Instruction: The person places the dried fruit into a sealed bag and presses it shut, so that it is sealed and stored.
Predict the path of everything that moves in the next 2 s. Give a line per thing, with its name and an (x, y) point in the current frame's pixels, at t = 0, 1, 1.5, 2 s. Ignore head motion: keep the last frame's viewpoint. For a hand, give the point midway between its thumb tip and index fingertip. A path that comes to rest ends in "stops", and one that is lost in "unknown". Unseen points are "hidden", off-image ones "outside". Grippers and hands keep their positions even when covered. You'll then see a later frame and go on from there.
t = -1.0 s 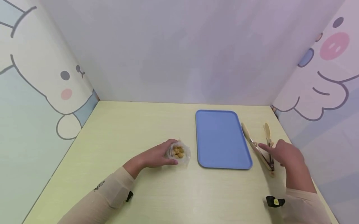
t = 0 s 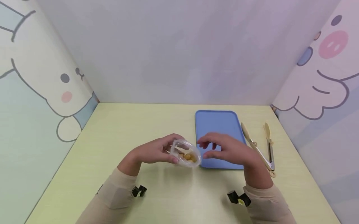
clear zip bag of dried fruit: (186, 154) (189, 153) (190, 150) (197, 141)
left hand: (182, 154) (184, 148) (187, 146) (184, 157)
right hand: (201, 152) (206, 151) (207, 142) (215, 137)

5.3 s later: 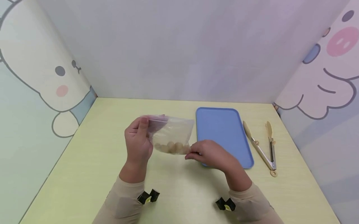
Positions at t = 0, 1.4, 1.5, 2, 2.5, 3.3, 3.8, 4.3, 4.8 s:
clear zip bag of dried fruit: (172, 136) (177, 139) (177, 139) (184, 143) stops
left hand: (148, 118) (166, 123) (169, 125) (170, 135) (168, 136) (169, 138) stops
right hand: (189, 162) (197, 141) (200, 137) (204, 137) (206, 136) (203, 138) stops

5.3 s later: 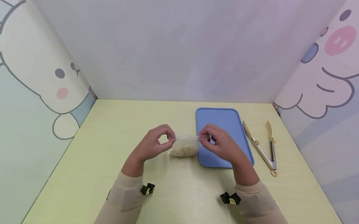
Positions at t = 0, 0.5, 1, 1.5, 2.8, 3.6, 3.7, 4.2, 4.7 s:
left hand: (173, 142) (173, 142) (175, 143) (176, 143) (179, 144) (181, 145) stops
right hand: (200, 141) (200, 141) (199, 142) (198, 143) (196, 144) (195, 145) stops

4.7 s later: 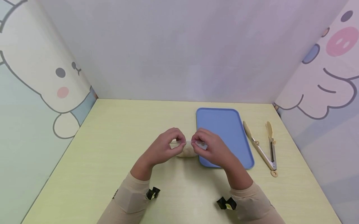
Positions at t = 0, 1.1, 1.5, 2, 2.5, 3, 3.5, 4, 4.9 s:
clear zip bag of dried fruit: (188, 149) (188, 151) (188, 151) (187, 148) (185, 146) (184, 145) (185, 145) (185, 145) (184, 157)
left hand: (184, 146) (186, 147) (185, 147) (181, 145) (175, 142) (171, 141) (169, 140) (169, 139) (168, 136)
right hand: (194, 146) (192, 146) (192, 146) (196, 144) (202, 141) (206, 140) (207, 139) (207, 137) (200, 137)

